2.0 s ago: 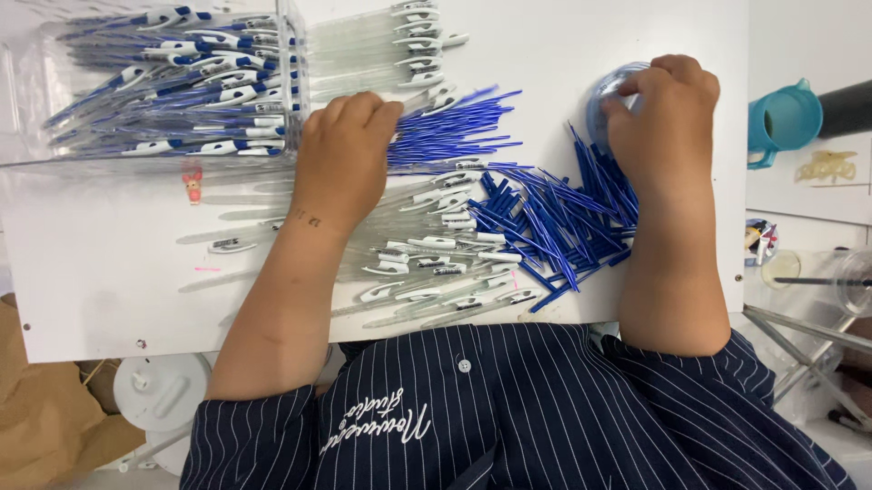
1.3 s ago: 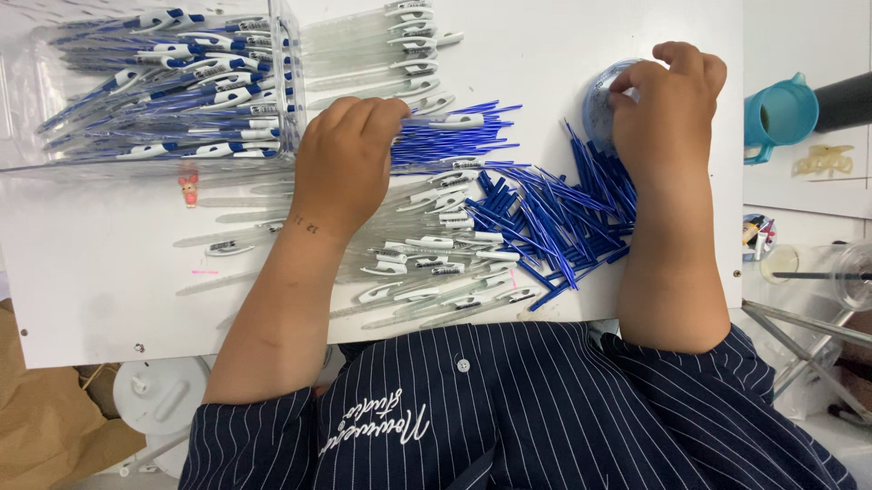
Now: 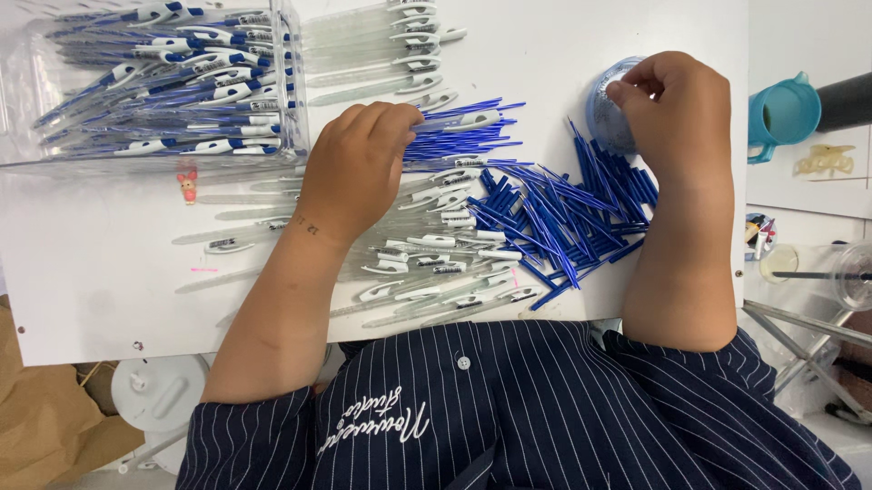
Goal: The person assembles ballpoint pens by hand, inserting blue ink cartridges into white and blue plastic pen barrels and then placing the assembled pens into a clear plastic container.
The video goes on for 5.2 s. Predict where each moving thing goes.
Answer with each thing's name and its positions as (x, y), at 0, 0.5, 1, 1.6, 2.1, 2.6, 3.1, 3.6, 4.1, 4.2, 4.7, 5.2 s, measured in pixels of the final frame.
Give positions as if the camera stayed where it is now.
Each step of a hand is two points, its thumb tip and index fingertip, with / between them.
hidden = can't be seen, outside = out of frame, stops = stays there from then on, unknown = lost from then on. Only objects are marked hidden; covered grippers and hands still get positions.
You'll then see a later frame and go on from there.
clear pen barrel with white clip: (436, 122) (436, 128) (438, 132) (439, 132) (444, 131) (451, 132) (453, 132) (437, 111) (439, 113) (439, 113) (450, 126) (449, 129)
thin blue ink cartridge: hidden hidden hidden hidden hidden hidden hidden (467, 119) (568, 75) (590, 69) (573, 93) hidden
small metal spring: hidden hidden hidden hidden (625, 61) (518, 121) hidden hidden hidden hidden hidden hidden
left hand: (398, 137)/(414, 127) (401, 139)/(417, 131) (404, 143)/(422, 130) (406, 144)/(421, 132) (409, 143)/(425, 133) (407, 148)/(432, 133) (408, 147)/(434, 133) (399, 132)/(419, 117) (403, 136)/(421, 119) (405, 135)/(421, 122) (414, 145)/(434, 129) (411, 145)/(430, 132)
right hand: (617, 86)/(623, 89) (630, 88)/(639, 82) (638, 103)/(635, 89) (645, 93)/(641, 94) (638, 81)/(623, 68) (534, 129)/(525, 122) (527, 126)/(515, 101) (529, 106)/(529, 109) (635, 54)/(629, 60) (677, 40)/(672, 52) (642, 64)/(635, 73) (599, 133)/(598, 133)

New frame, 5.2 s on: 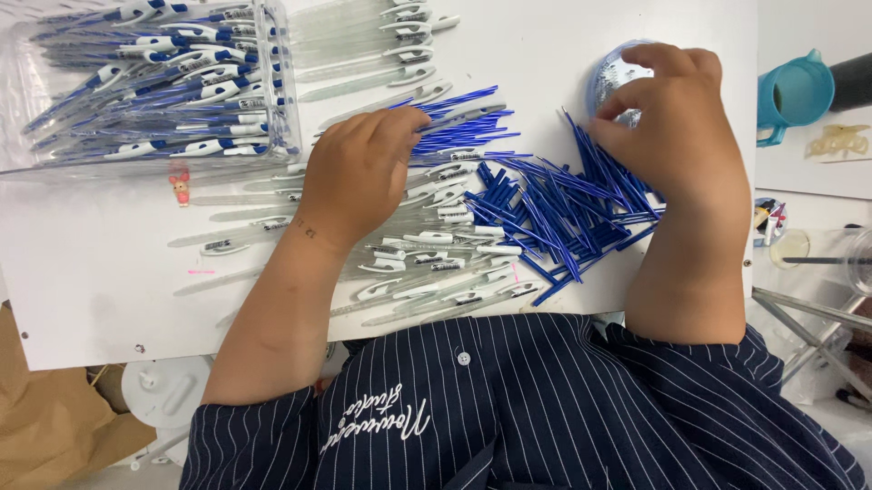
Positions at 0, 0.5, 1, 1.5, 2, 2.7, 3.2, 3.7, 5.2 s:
clear pen barrel with white clip: (441, 121) (444, 122) (444, 124) (444, 124) (446, 123) (452, 125) (448, 119) (457, 135) (144, 87)
dark blue pen plunger: hidden hidden hidden (583, 153) (566, 108) (549, 100) (543, 96) hidden hidden
left hand: (403, 140)/(422, 125) (402, 141)/(421, 129) (407, 138)/(422, 128) (408, 140)/(423, 128) (406, 141)/(426, 128) (411, 143)/(431, 130) (395, 146)/(429, 122) (400, 150)/(439, 131) (86, 115)/(120, 90)
right hand: (599, 120)/(598, 121) (571, 146)/(578, 136) (597, 136)/(593, 124) (578, 138)/(591, 133) (568, 101)/(578, 109) (560, 98)/(559, 97) (559, 94)/(551, 95) (526, 124)/(516, 111) (661, 116)/(660, 88)

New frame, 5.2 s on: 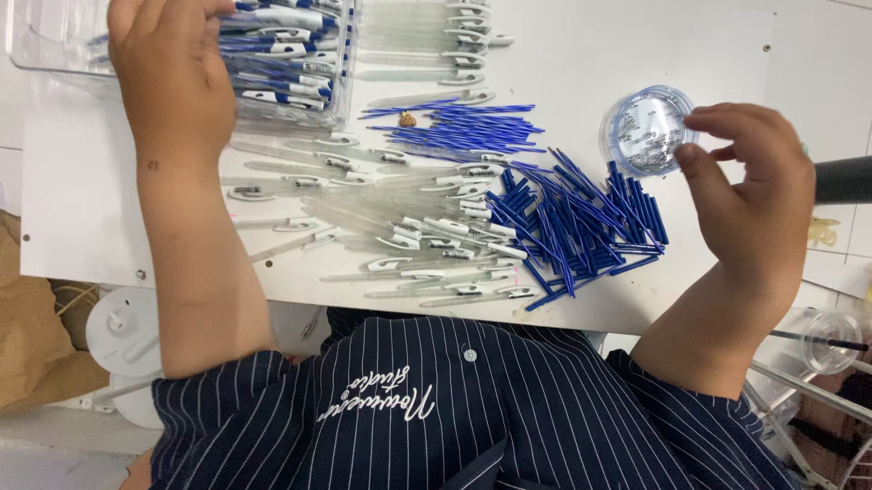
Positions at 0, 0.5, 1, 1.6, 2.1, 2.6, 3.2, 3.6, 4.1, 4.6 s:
pile of clear pen barrels: (388, 218) (387, 230) (407, 221) (394, 225) (462, 217) stops
clear pen barrel with white clip: hidden hidden hidden hidden hidden (287, 232) (403, 174) (534, 128) (541, 136) (542, 141)
small metal spring: hidden hidden hidden hidden hidden hidden hidden (643, 130) (610, 135) hidden
left hand: (191, 24)/(227, 11) (456, 309)/(452, 233) (471, 285)/(477, 209) (442, 302)/(420, 225) (330, 255)/(301, 169) (293, 240)/(301, 245) (388, 192)/(395, 177) (509, 134)/(528, 114) (517, 141)/(537, 127) (512, 145)/(534, 135)
right hand: (687, 146)/(691, 122) (701, 202)/(723, 187) (706, 201)/(726, 188) (682, 205)/(711, 188) (705, 209)/(735, 188) (707, 138)/(702, 138) (703, 102)/(701, 105) (674, 124)/(668, 122) (629, 131)/(624, 128) (611, 135)/(597, 116)

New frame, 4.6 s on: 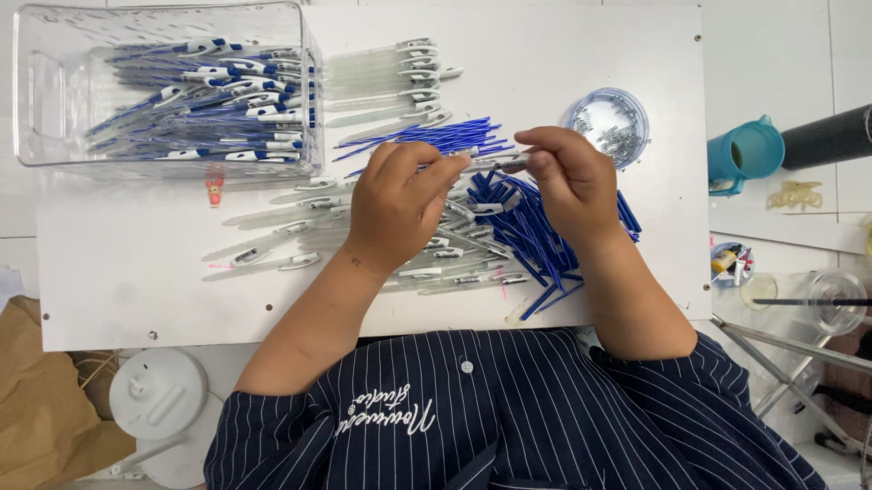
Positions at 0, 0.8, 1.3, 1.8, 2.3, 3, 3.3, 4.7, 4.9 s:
clear pen barrel with white clip: (474, 165) (437, 140) (433, 135) (439, 140) (441, 138) (453, 147) (454, 151) stops
thin blue ink cartridge: hidden (470, 161) (509, 133) (547, 116) (490, 113) hidden hidden hidden hidden
dark blue pen plunger: hidden hidden hidden hidden hidden (536, 159) (534, 157) (529, 142) (536, 141)
left hand: (449, 172)/(464, 161) (421, 149)/(428, 134) (414, 147)/(424, 132) (412, 156)/(433, 140) (422, 159)/(431, 139) (435, 164)/(439, 146) (440, 162)/(447, 148) (444, 165)/(454, 151) (438, 166)/(449, 155)
right hand: (534, 149)/(521, 135) (512, 164)/(508, 158) (564, 130)/(557, 129) (619, 112)/(600, 115) (572, 132)/(568, 114) (545, 164)/(545, 157) (540, 167)/(541, 153) (531, 152)/(526, 143) (543, 143)/(539, 138)

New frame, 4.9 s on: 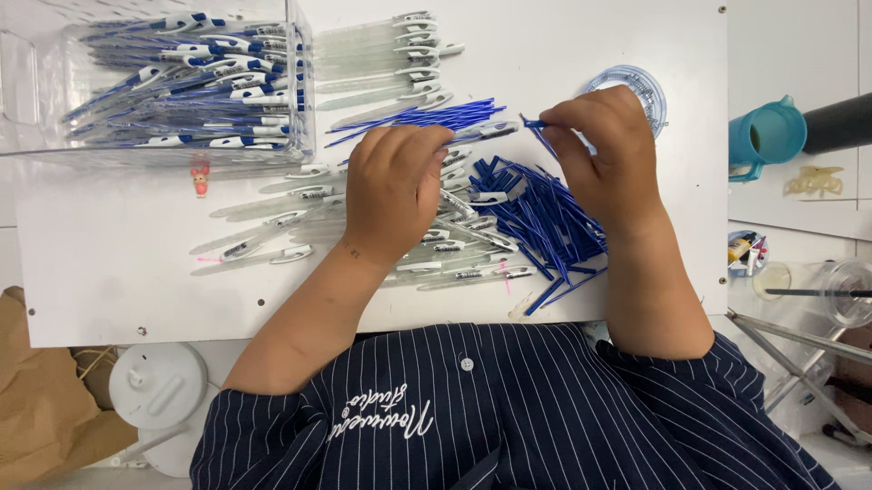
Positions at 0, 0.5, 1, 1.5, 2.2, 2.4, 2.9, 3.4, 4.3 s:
clear pen barrel with white clip: (456, 137) (466, 153) (465, 144) (461, 143) (153, 65) hidden hidden hidden hidden
dark blue pen plunger: (542, 124) (542, 149) (535, 135) hidden hidden hidden hidden hidden hidden
clear pen barrel with white clip: hidden hidden hidden hidden hidden hidden (424, 167) (450, 163) (438, 144)
left hand: (435, 152)/(448, 140) (442, 156)/(463, 150) (437, 150)/(456, 146) (429, 148)/(450, 140) (308, 111)/(346, 71) (427, 164)/(438, 144) (448, 209)/(448, 174) (447, 171)/(446, 165) (434, 151)/(434, 138)
right hand: (550, 126)/(545, 120) (516, 153)/(521, 135) (536, 133)/(533, 126) (537, 131)/(534, 111) (605, 83)/(606, 73) (617, 95)/(620, 85) (606, 108)/(614, 102) (550, 127)/(547, 123) (537, 128)/(543, 106)

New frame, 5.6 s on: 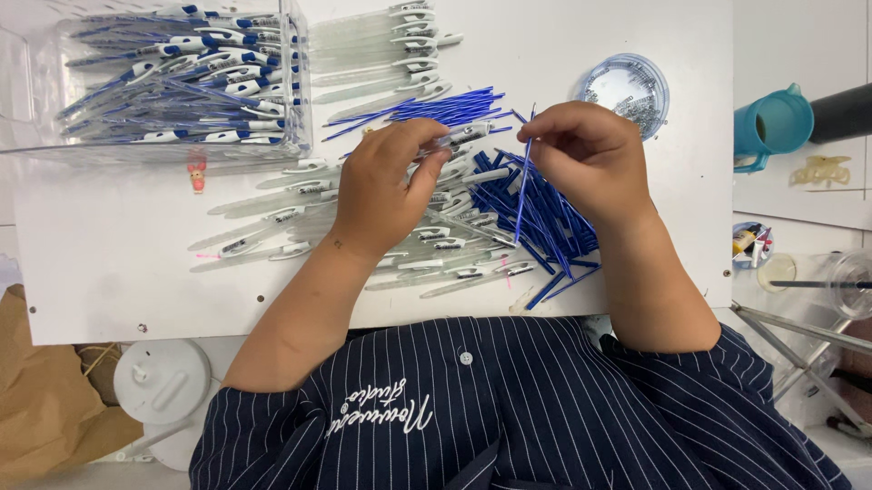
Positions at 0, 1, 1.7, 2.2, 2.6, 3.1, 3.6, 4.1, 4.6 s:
clear pen barrel with white clip: (443, 139) (415, 126) (436, 141) (438, 144) (438, 143) (439, 141) (440, 145) (439, 147) (455, 170)
thin blue ink cartridge: (525, 177) (424, 118) hidden hidden hidden hidden hidden hidden hidden
dark blue pen plunger: hidden hidden hidden hidden (509, 150) (516, 134) (539, 111) (515, 125) hidden
left hand: (441, 153)/(445, 131) (427, 138)/(425, 112) (445, 150)/(444, 126) (446, 155)/(447, 134) (447, 154)/(447, 133) (443, 153)/(446, 131) (447, 157)/(451, 135) (444, 158)/(449, 138) (449, 177)/(459, 158)
right hand: (528, 146)/(526, 125) (557, 103)/(570, 64) (513, 135)/(501, 113) (513, 144)/(497, 134) (515, 147)/(502, 143) (531, 129)/(522, 123) (577, 98)/(571, 92) (538, 117)/(531, 114) (510, 137)/(513, 176)

